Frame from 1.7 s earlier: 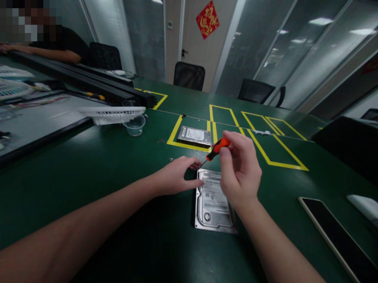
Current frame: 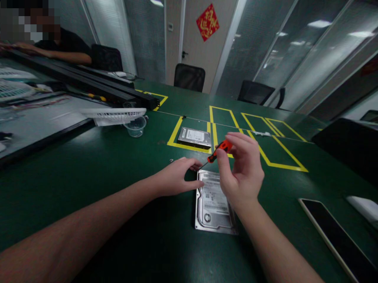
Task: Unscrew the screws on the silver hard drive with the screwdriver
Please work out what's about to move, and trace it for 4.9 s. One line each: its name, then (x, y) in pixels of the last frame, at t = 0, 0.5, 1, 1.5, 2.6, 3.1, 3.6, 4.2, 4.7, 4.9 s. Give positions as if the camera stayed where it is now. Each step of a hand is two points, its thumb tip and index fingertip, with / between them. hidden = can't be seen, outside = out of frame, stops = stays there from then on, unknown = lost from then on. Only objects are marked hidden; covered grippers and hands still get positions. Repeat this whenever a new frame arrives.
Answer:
right hand: (220, 154)/(226, 137) (222, 153)/(225, 136) (227, 154)/(225, 137) (222, 153)/(223, 134) (221, 154)/(223, 132) (222, 154)/(223, 135) (223, 153)/(225, 135) (218, 154)/(224, 132) (227, 153)/(224, 131) (217, 154)/(222, 134)

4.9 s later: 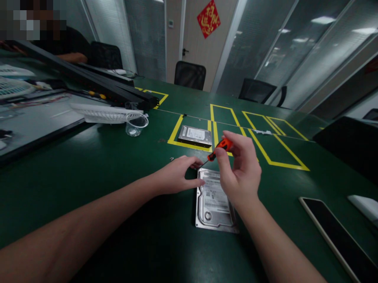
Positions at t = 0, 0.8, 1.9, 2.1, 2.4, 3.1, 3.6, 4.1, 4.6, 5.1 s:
clear plastic cup: (135, 125) (135, 125) (134, 125) (134, 125) (144, 126) (151, 129) stops
left hand: (204, 184)/(203, 166) (204, 184)/(204, 167) (165, 142)/(152, 125) (163, 139)/(151, 123) (166, 137)/(157, 122) (199, 176)/(200, 163) (203, 183)/(203, 170) stops

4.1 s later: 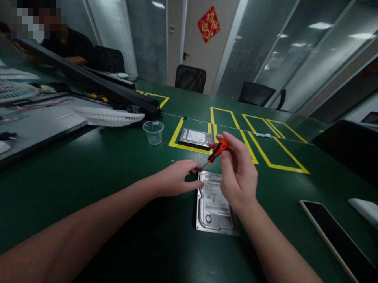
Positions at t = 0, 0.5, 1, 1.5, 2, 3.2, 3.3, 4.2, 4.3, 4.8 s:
clear plastic cup: (154, 133) (154, 133) (154, 133) (154, 133) (154, 133) (169, 135) stops
left hand: (204, 185)/(204, 173) (204, 185)/(204, 173) (204, 185)/(204, 173) (204, 185)/(204, 172) (204, 186)/(204, 173) (169, 138)/(169, 136) (169, 138)/(168, 131) (204, 184)/(204, 174) stops

